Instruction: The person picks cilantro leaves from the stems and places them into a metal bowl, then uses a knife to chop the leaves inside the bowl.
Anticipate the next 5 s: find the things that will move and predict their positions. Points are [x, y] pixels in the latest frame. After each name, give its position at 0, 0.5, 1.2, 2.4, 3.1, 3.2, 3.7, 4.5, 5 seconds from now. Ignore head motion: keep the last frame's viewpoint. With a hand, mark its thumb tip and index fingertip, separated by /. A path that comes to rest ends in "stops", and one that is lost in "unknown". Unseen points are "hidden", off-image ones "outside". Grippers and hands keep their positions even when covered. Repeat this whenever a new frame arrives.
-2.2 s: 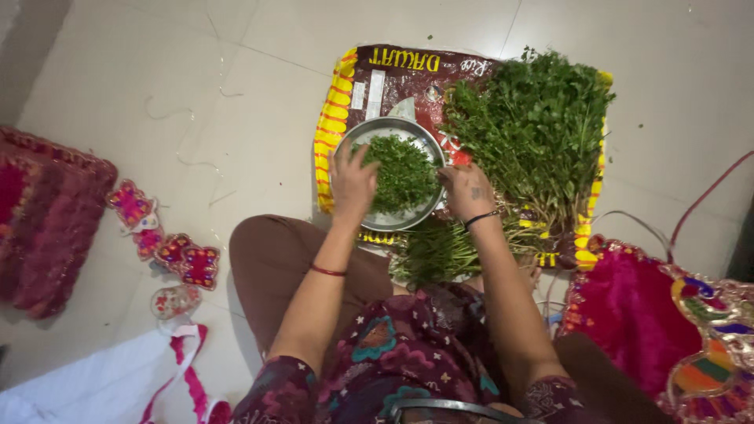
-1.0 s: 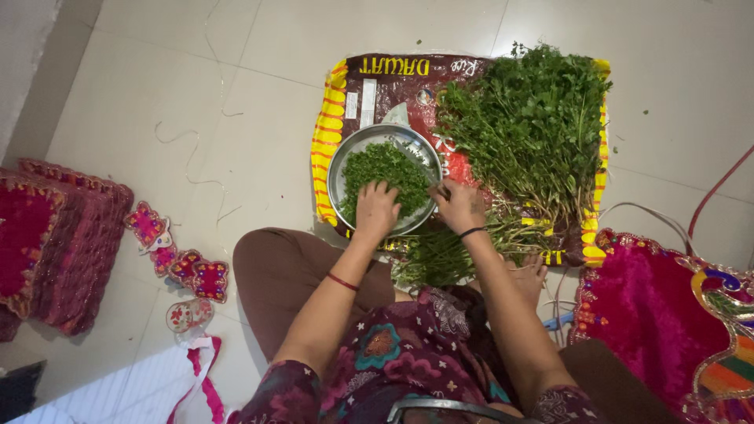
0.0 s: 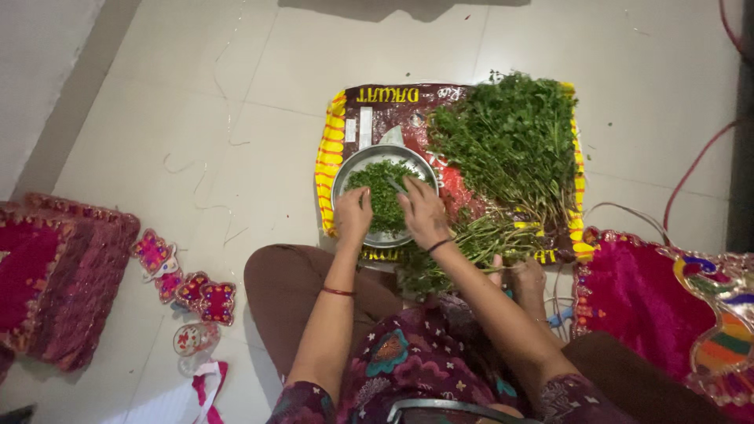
wooden-handled knife: [403, 192] [430, 208] stops
thin cilantro stem: hidden hidden hidden [490, 191] [485, 207] [488, 207] [480, 217] [490, 211] hidden
left hand: [369, 190]/[368, 189] [372, 188]/[376, 159] [390, 205]/[370, 184] [430, 207]/[432, 192] [459, 206]/[465, 203] [463, 208]/[471, 205] [471, 226]/[474, 224] [445, 201]/[451, 203] [432, 196]/[439, 199]
right hand: [401, 198]/[408, 180] [396, 170]/[389, 160] [508, 213]/[506, 208] [508, 201]/[511, 196] [505, 217]/[501, 217] [503, 218]/[501, 218] [493, 219]/[494, 217] [498, 220]/[498, 216] [503, 209]/[505, 208]

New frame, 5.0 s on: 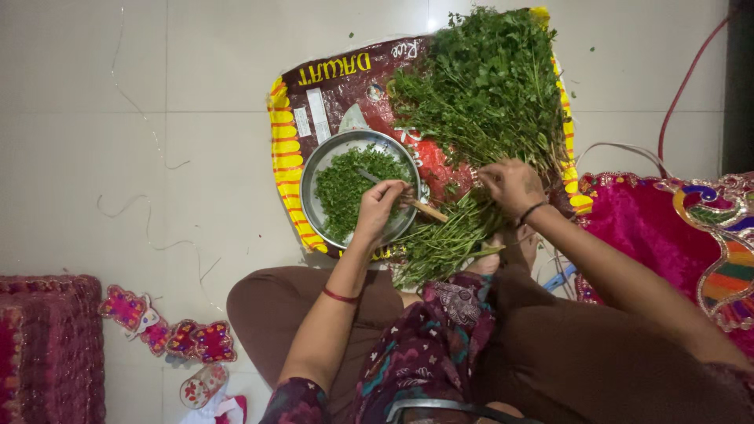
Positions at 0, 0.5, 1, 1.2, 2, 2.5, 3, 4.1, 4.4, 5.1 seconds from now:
left hand: [399, 185]/[408, 186] [398, 186]/[406, 187] [398, 186]/[406, 186] [398, 187]/[406, 187] [399, 188]/[405, 188] [399, 188]/[406, 189] [401, 190]/[408, 190] [407, 192]/[414, 192] [410, 190]/[414, 187] [474, 183]/[474, 176]
right hand: [478, 180]/[480, 178] [483, 166]/[484, 158] [492, 165]/[495, 161] [504, 160]/[505, 149] [531, 144]/[531, 134] [524, 175]/[521, 165] [505, 171]/[506, 167] [498, 162]/[499, 155] [499, 170]/[499, 162] [488, 179]/[488, 170]

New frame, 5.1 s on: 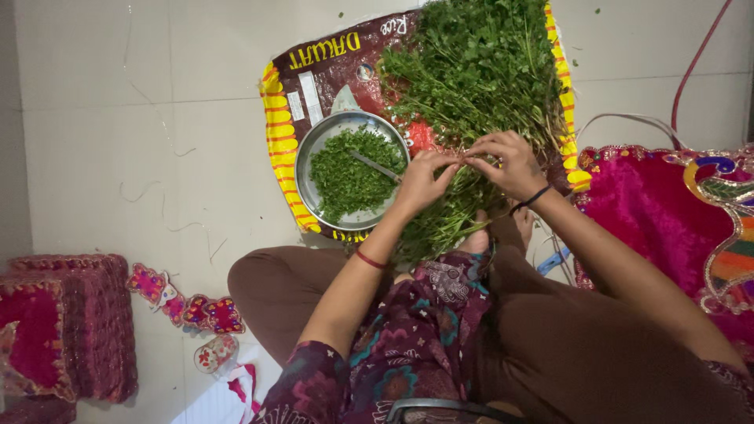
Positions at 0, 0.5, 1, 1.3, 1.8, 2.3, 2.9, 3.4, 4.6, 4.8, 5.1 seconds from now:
small bunch of cilantro sprigs: hidden hidden hidden [454, 98] [458, 94] [447, 89] [450, 93] [453, 97] [459, 94] [479, 91] [495, 89]
left hand: [457, 168]/[458, 160] [435, 153]/[437, 153] [429, 145]/[435, 148] [424, 142]/[430, 145] [389, 153]/[397, 153] [394, 153]/[401, 152] [413, 142]/[421, 140] [444, 118]/[450, 112] [445, 133]/[456, 95] [432, 126]/[444, 93] [438, 127]/[441, 102]
right hand: [472, 163]/[472, 154] [476, 178]/[474, 170] [479, 136]/[482, 132] [469, 142]/[475, 135] [483, 100]/[489, 94] [482, 91]/[488, 84] [489, 96]/[493, 89] [490, 101]/[494, 94] [496, 107]/[506, 97] [522, 104]/[532, 94] [560, 106]/[572, 102]

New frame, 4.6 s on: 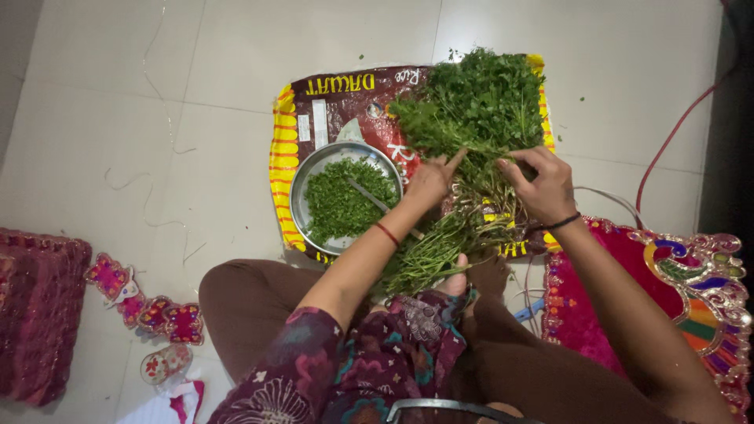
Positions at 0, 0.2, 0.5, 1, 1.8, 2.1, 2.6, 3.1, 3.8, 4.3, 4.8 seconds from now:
small bunch of cilantro sprigs: [469, 146] [489, 147] [504, 148] [477, 176] [461, 209] [460, 214] [461, 217] [467, 220] [454, 217] [441, 216] [444, 218]
left hand: [445, 178]/[460, 147] [433, 170]/[448, 143] [440, 172]/[446, 150] [419, 195]/[418, 186] [456, 226]/[454, 216] [457, 244]/[455, 236] [462, 242]/[462, 228] [471, 237]/[467, 225] [461, 230]/[457, 219] [420, 209]/[424, 209] [444, 248]/[455, 248]
right hand: [502, 163]/[511, 156] [527, 164]/[536, 157] [560, 172]/[570, 171] [520, 202]/[530, 189] [502, 225]/[511, 214] [502, 225]/[510, 213] [496, 231]/[505, 218] [494, 235]/[501, 219] [482, 235]/[488, 221] [492, 234]/[497, 221] [493, 237]/[498, 224]

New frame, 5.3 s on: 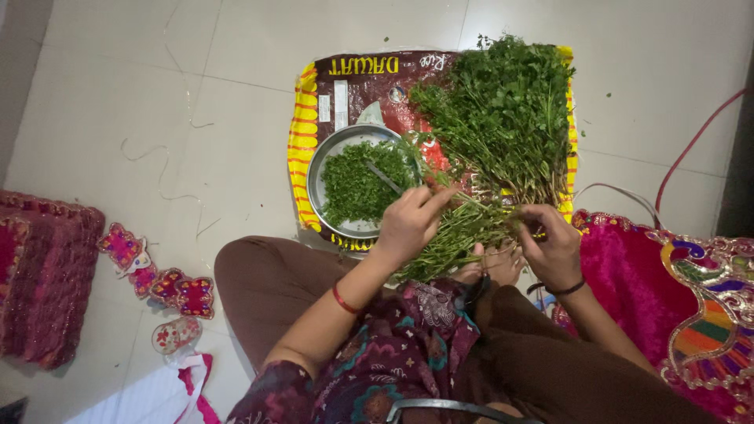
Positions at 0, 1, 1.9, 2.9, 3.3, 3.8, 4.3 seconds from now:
small bunch of cilantro sprigs: [467, 197] [475, 200] [480, 197] [487, 198] stops
left hand: [440, 208]/[450, 188] [439, 194]/[442, 187] [415, 184]/[424, 180] [426, 202]/[431, 206] [415, 212]/[418, 210] [408, 209]/[410, 203] [408, 205]/[409, 198]
right hand: [517, 222]/[523, 211] [528, 225]/[529, 218] [537, 221]/[546, 209] [546, 212]/[554, 203] [549, 213]/[558, 206] [545, 218]/[555, 207] [545, 218]/[553, 209]

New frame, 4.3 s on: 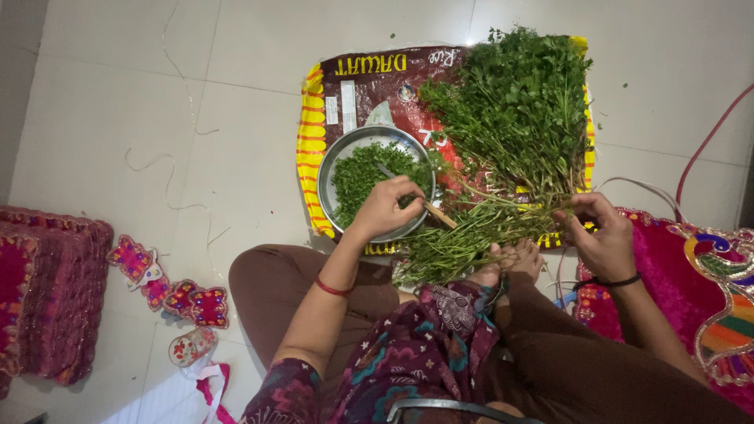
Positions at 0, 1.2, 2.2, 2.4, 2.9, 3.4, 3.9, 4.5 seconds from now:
small bunch of cilantro sprigs: [497, 198] [488, 217] [494, 211] [492, 213] [494, 218] [498, 222] [511, 212] [511, 212]
left hand: [420, 203]/[421, 197] [430, 208]/[435, 198] [395, 173]/[406, 173] [416, 187]/[430, 183] [417, 205]/[422, 198] [427, 220]/[428, 214] [445, 239]/[449, 234] [454, 238]/[457, 235]
right hand: [562, 213]/[570, 203] [549, 225]/[555, 212] [572, 223]/[575, 210] [576, 224]/[576, 210] [567, 226]/[573, 212] [573, 221]/[576, 206] [461, 250]/[453, 229] [478, 243]/[465, 233]

